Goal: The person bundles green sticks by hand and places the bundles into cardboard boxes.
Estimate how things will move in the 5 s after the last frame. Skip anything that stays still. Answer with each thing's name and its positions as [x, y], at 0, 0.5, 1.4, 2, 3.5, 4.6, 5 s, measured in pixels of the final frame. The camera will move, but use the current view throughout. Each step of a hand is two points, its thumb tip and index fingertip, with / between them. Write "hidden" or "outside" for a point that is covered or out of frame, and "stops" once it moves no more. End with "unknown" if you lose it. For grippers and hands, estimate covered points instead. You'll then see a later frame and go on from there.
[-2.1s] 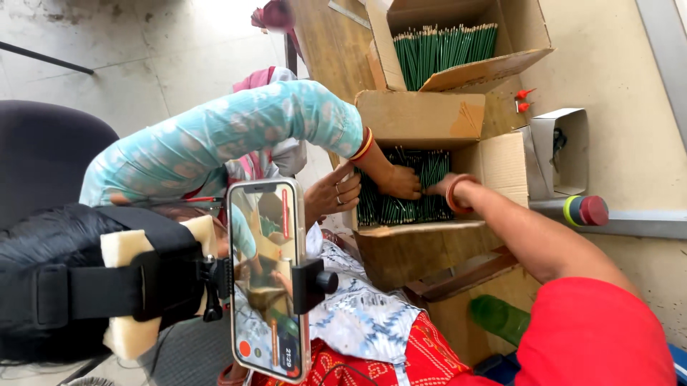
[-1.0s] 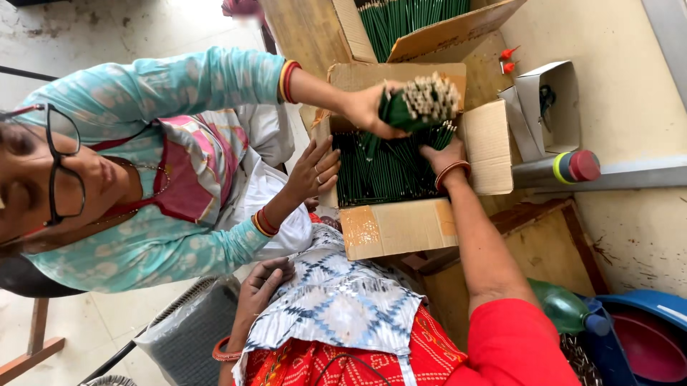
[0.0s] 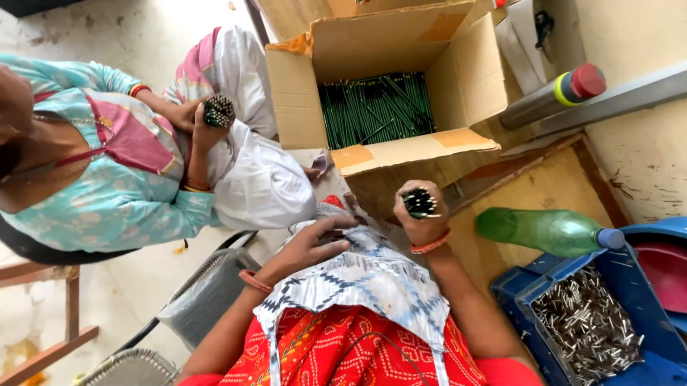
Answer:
bundle of green sticks: [420, 203] [370, 201] [342, 245] [302, 238] [307, 222] [304, 222] [297, 226]
bundle of pale-tipped green sticks: hidden hidden hidden hidden hidden [345, 246] [354, 207]
left hand: [346, 245]/[354, 224] [347, 201]/[347, 182] [355, 279]/[357, 256] [318, 259]/[321, 246] [323, 235]/[321, 220] [319, 228]/[319, 215] [317, 236]/[318, 222]
right hand: [397, 197]/[409, 189] [365, 203]/[370, 184] [355, 263]/[316, 233] [353, 197]/[338, 183] [334, 214]/[333, 202] [325, 248]/[308, 245] [344, 204]/[340, 198]

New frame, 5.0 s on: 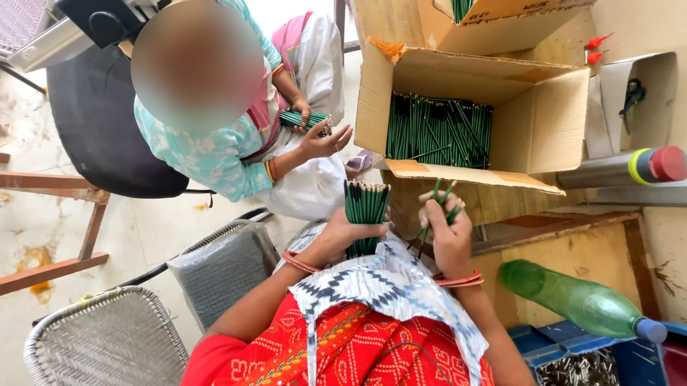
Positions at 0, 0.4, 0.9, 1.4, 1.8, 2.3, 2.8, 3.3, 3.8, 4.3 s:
bundle of green sticks: [365, 214] [368, 218] [370, 219] [365, 216] [369, 219] [352, 210] [360, 219] [361, 222] [350, 212] [364, 219]
bundle of pale-tipped green sticks: [435, 212] [417, 221] [417, 220] [422, 220] [419, 215] [411, 215] [427, 219] [413, 222] [380, 247] [421, 217]
left hand: [383, 230]/[385, 216] [386, 234]/[388, 219] [387, 234]/[389, 219] [385, 229]/[381, 213] [388, 235]/[387, 222] [373, 219]/[373, 208] [377, 231]/[381, 218] [381, 237]/[384, 222] [370, 218]/[370, 212] [384, 231]/[384, 224]
right hand: [426, 206]/[421, 199] [393, 218]/[391, 219] [394, 220]/[392, 217] [417, 209]/[407, 227] [400, 215]/[399, 218] [388, 218]/[384, 206] [411, 210]/[403, 204] [388, 222]/[390, 221] [379, 245]/[372, 228] [400, 217]/[399, 206]

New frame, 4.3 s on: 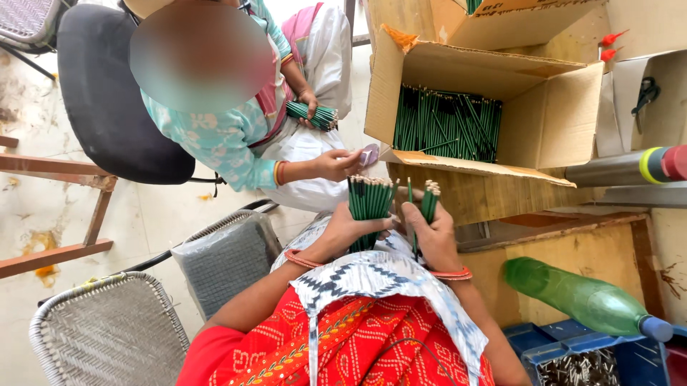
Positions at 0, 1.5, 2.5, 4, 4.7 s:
bundle of pale-tipped green sticks: [425, 209] [408, 209] [416, 209] [423, 211] [428, 211]
left hand: [387, 223]/[387, 216] [384, 222]/[383, 208] [383, 218]/[386, 213] [389, 222]/[391, 208] [383, 210]/[384, 202]
right hand: [404, 208]/[403, 197] [391, 214]/[390, 209] [400, 207]/[399, 205] [400, 214]/[403, 206] [407, 206]/[406, 205]

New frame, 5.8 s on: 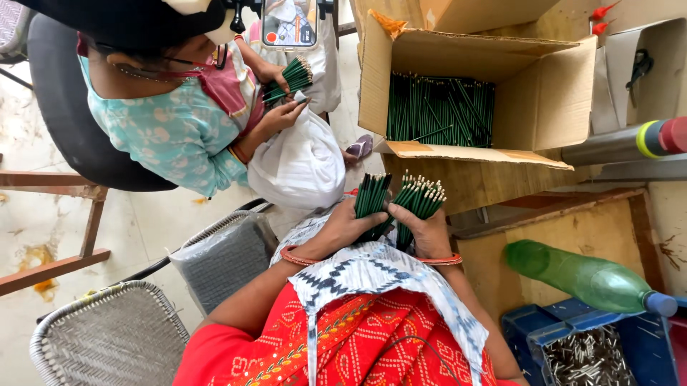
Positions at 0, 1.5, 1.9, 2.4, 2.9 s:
bundle of green sticks: [371, 204] [329, 180] [325, 178] [325, 179] [333, 156]
bundle of pale-tipped green sticks: [415, 206] outside outside outside hidden
left hand: [384, 217]/[388, 209] [345, 187]/[351, 187] [341, 183]/[345, 183] [342, 183]/[346, 184] [350, 163]/[352, 156]
right hand: [394, 210]/[397, 200] outside outside outside outside

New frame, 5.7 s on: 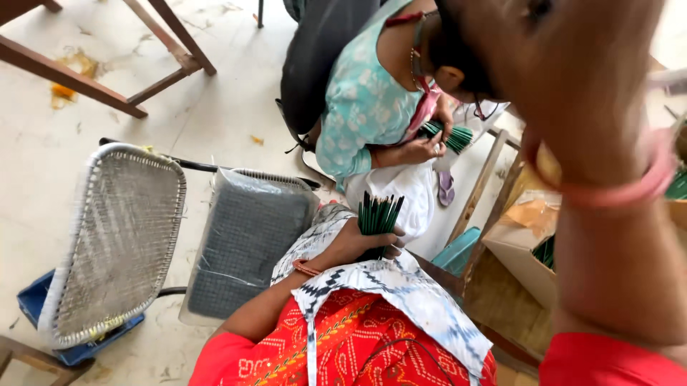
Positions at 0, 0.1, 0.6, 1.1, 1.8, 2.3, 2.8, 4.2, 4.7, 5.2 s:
bundle of green sticks: [378, 221] [380, 221] [408, 239] [419, 251] [419, 265] [419, 262] [403, 232] [416, 252] [413, 243] [414, 244]
bundle of pale-tipped green sticks: hidden hidden hidden hidden [467, 283] [460, 275] [482, 272] [443, 267] [455, 272] [477, 276]
left hand: [392, 239]/[398, 233] [392, 239]/[400, 234] [411, 259]/[418, 258] [425, 270]/[431, 268] [430, 281]/[439, 277] [429, 279]/[437, 278] [421, 239]/[429, 249] [423, 265]/[429, 269] [425, 256]/[433, 257] [428, 263]/[441, 259]
right hand: [492, 13]/[499, 9] [426, 170]/[424, 159] [428, 246]/[428, 240] [561, 280]/[557, 273] [451, 274]/[449, 280] [444, 272]/[445, 276] [482, 277]/[491, 272] [431, 258]/[429, 257] [455, 258]/[440, 258] [465, 260]/[457, 262]

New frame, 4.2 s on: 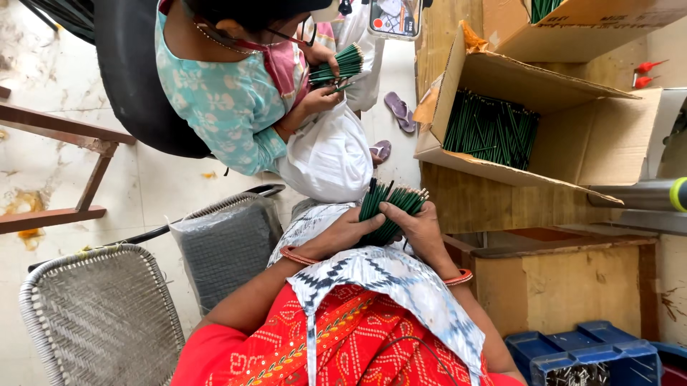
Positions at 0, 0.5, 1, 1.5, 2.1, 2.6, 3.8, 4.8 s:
bundle of green sticks: [371, 210] [363, 203] [363, 205] [349, 195] [377, 209] [368, 206] [369, 209] hidden
bundle of pale-tipped green sticks: [403, 208] [415, 205] [434, 196] [423, 200] [414, 202] [413, 210] [417, 219] [454, 158]
left hand: [383, 218]/[394, 217] [380, 209]/[390, 204] [383, 215]/[397, 201] [365, 193]/[374, 205] [388, 215]/[400, 224] [381, 207]/[392, 212] [379, 208]/[389, 213] [378, 160]/[407, 175]
right hand: [386, 207]/[385, 207] [407, 193]/[395, 201] [414, 189]/[410, 195] [407, 197]/[401, 191] [394, 201]/[397, 208] [400, 196]/[398, 203] [411, 209]/[409, 196] [434, 179]/[432, 179]

